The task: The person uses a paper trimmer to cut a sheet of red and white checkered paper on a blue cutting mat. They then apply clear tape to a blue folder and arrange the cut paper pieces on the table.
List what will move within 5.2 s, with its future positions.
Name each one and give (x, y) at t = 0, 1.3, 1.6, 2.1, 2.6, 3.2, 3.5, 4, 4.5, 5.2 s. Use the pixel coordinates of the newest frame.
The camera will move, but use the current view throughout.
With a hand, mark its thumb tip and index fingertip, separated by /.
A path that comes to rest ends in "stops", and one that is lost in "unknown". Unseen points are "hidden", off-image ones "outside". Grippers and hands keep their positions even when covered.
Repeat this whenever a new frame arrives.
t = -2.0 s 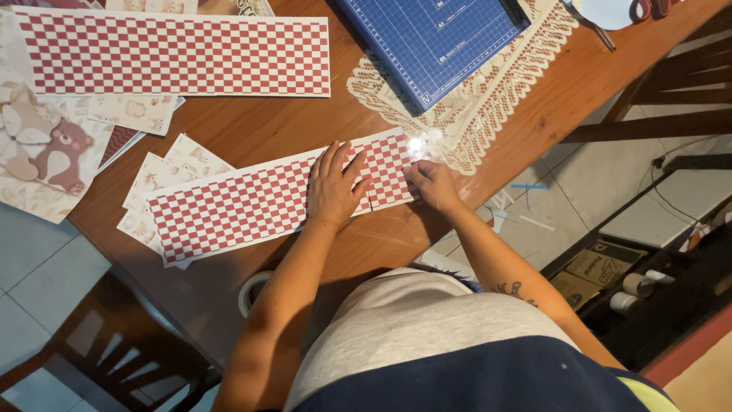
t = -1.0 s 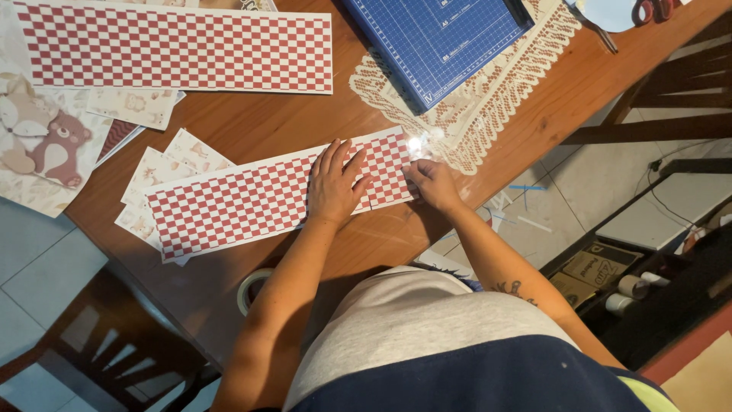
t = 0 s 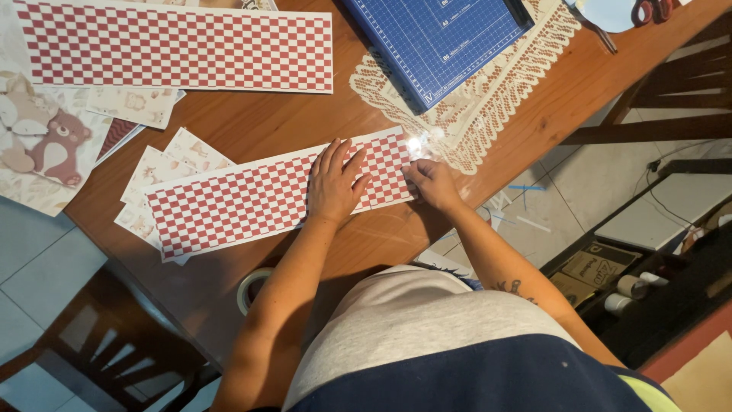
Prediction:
long red-and-white checkered strip: (178, 47) (178, 47) (178, 47) (178, 47) (178, 47) (178, 47) (178, 47) (178, 47) (183, 41) (261, 98)
left hand: (371, 174)/(364, 150) (375, 190)/(363, 149) (375, 202)/(362, 150) (377, 201)/(363, 150) (378, 200)/(364, 148) (377, 200)/(363, 149) (376, 200)/(364, 149) (375, 201)/(360, 155) (348, 185)/(344, 167) (375, 198)/(359, 146)
right hand: (404, 168)/(407, 179) (396, 179)/(405, 178) (396, 179)/(406, 179) (398, 167)/(406, 180) (399, 167)/(407, 180) (399, 168)/(407, 180) (400, 167)/(408, 179) (375, 143)/(388, 128) (324, 65)/outside (389, 73)/(389, 67)

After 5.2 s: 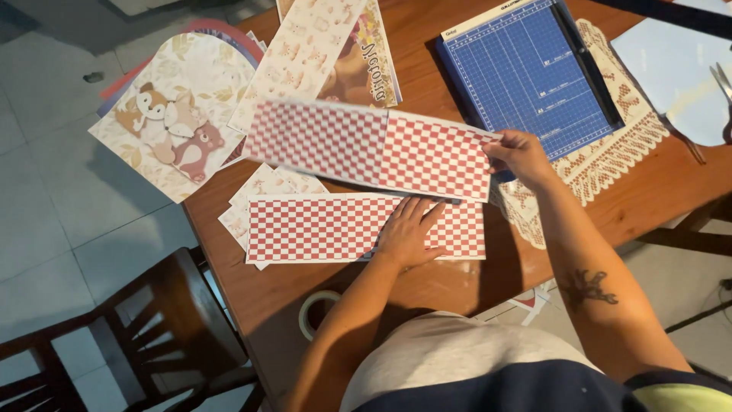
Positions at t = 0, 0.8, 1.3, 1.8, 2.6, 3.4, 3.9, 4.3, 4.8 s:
long red-and-white checkered strip: (372, 149) (371, 167) (374, 165) (373, 162) (367, 165) (368, 156) stops
small red-and-white checkered piece: (464, 229) (464, 229) (464, 229) (464, 229) (464, 229) (464, 229) (463, 225) (466, 224) (485, 228)
left hand: (446, 255)/(441, 204) (445, 256)/(443, 206) (446, 257)/(443, 207) (446, 257)/(444, 207) (445, 255)/(443, 207) (446, 256)/(444, 206) (446, 254)/(446, 205) (437, 239)/(439, 201) (439, 242)/(439, 205)
right hand: (485, 148)/(485, 143) (488, 150)/(486, 142) (489, 149)/(488, 144) (488, 147)/(487, 141) (486, 149)/(483, 142) (485, 176)/(489, 166) (478, 228)/(484, 226) (485, 224)/(486, 229) (499, 229)/(507, 228)

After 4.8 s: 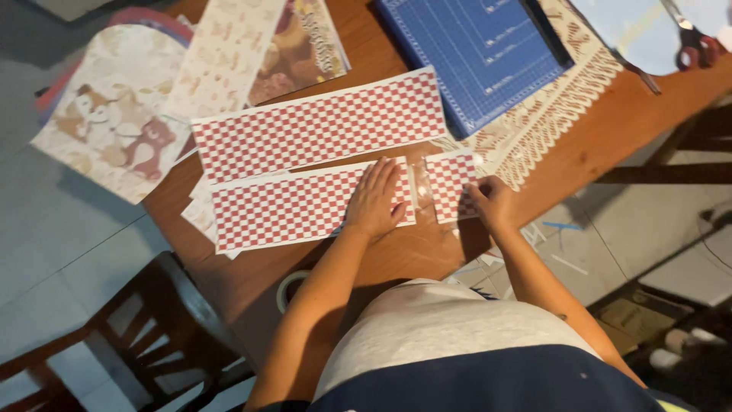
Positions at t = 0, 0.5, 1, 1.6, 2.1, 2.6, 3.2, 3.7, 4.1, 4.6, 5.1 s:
medium red-and-white checkered strip: (312, 205) (315, 205) (341, 211) (370, 214) (374, 213) (399, 204) (406, 208) (403, 206) stops
small red-and-white checkered piece: (452, 187) (453, 189) (468, 186) (484, 187) (494, 187) (520, 169) (301, 228) (285, 240) (285, 240) (290, 239) (292, 238)
left hand: (404, 205)/(399, 168) (334, 228)/(316, 207) (371, 247)/(347, 220) (387, 247)/(369, 222) (378, 254)/(363, 229) (407, 251)/(389, 223) (300, 238)/(294, 234) (282, 247)/(278, 244) (283, 245)/(282, 242) (287, 246)/(284, 244) (290, 245)/(286, 245)
right hand: (466, 186)/(475, 184) (465, 203)/(477, 189) (473, 209)/(486, 191) (488, 212)/(511, 192) (498, 213)/(526, 200) (528, 194)/(535, 197) (379, 245)/(377, 229) stops

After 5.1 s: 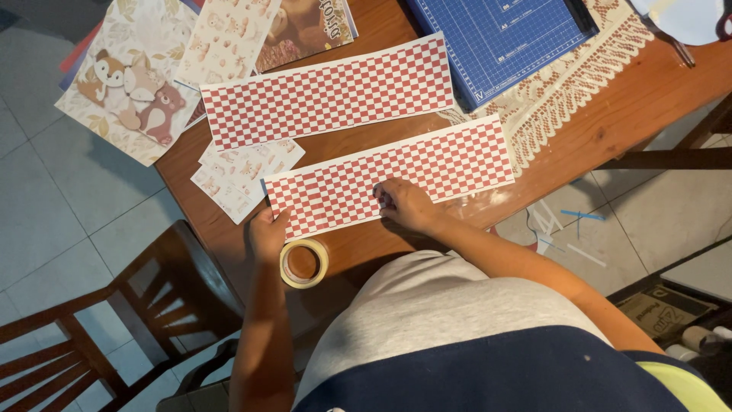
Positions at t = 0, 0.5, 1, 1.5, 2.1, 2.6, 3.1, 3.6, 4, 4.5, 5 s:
long red-and-white checkered strip: (329, 93) (329, 93) (329, 93) (329, 93) (329, 93) (329, 93) (329, 93) (322, 97) (332, 100) (372, 147) (377, 156)
medium red-and-white checkered strip: (406, 172) (406, 171) (404, 171) (403, 173) (398, 173) (398, 173) (394, 174) (392, 189) stops
left hand: (293, 211)/(290, 211) (297, 210)/(293, 211) (298, 209)/(294, 210) (297, 209)/(292, 210) (297, 209)/(290, 209) (294, 215)/(270, 202) (344, 230)/(321, 208) stops
right hand: (383, 214)/(381, 197) (383, 213)/(381, 196) (382, 213)/(381, 197) (379, 212)/(377, 198) (344, 223)/(325, 211) (343, 222)/(327, 211) (341, 223)/(329, 211) (389, 111)/(380, 48) (401, 76)/(392, 51) (437, 95)/(431, 98) (432, 107)/(432, 101)

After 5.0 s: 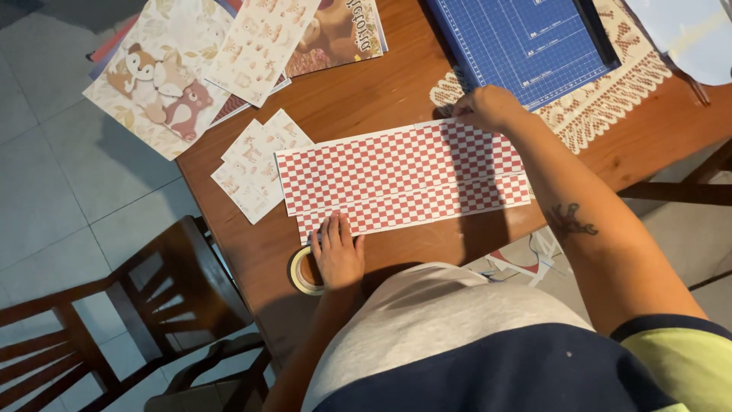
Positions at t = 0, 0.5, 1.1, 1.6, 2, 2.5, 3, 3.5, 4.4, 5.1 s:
long red-and-white checkered strip: (398, 165) (402, 162) (392, 164) (396, 164) (388, 139) (387, 104) stops
medium red-and-white checkered strip: (426, 206) (426, 206) (426, 206) (426, 206) (426, 206) (426, 206) (423, 187) (423, 187) (420, 186) (433, 188)
small red-and-white checkered piece: (319, 223) (319, 223) (319, 223) (319, 223) (319, 223) (319, 223) (319, 223) (319, 223) (319, 223) (323, 206)
left hand: (363, 234)/(342, 215) (363, 234)/(341, 214) (361, 235)/(343, 215) (362, 234)/(343, 215) (362, 235)/(343, 215) (363, 233)/(343, 214) (418, 193)/(414, 169) (415, 184)/(420, 163) (415, 184)/(419, 163) (323, 214)/(278, 204)
right hand: (455, 121)/(455, 116) (461, 117)/(459, 112) (462, 116)/(459, 112) (467, 117)/(465, 113) (464, 76)/(457, 80) (450, 97)/(441, 88) (445, 182)/(441, 145) (438, 168)/(438, 163) (439, 182)/(439, 159) (459, 228)/(462, 197)

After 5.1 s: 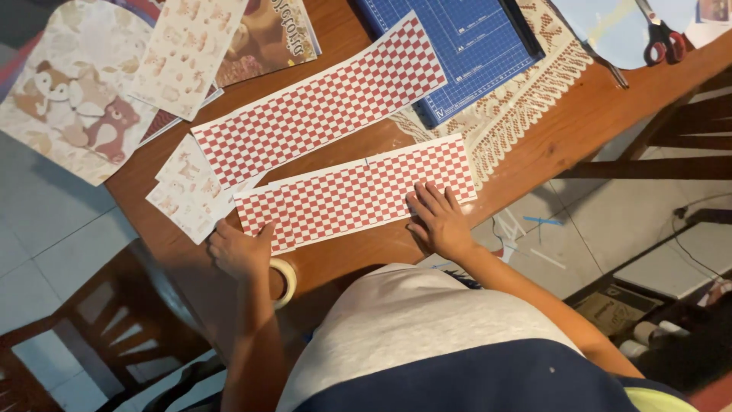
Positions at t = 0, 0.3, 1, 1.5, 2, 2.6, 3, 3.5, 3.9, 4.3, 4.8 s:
medium red-and-white checkered strip: (371, 192) (376, 193) (379, 193) (382, 197) (381, 202) stops
small red-and-white checkered piece: (264, 220) (264, 222) (308, 139) (316, 129) stops
left hand: (271, 226)/(221, 220) (269, 226)/(237, 225) (306, 149)/(292, 145) (372, 229)/(368, 200) (381, 237)/(371, 209) (382, 233)/(372, 212) stops
right hand: (407, 226)/(407, 196) (408, 226)/(408, 195) (408, 228)/(407, 199) (404, 230)/(408, 204) (387, 234)/(389, 209) (389, 232)/(389, 208) (388, 232)/(389, 211) (387, 221)/(390, 218) (392, 219)/(395, 217) (394, 217)/(397, 215) (400, 205)/(403, 203)

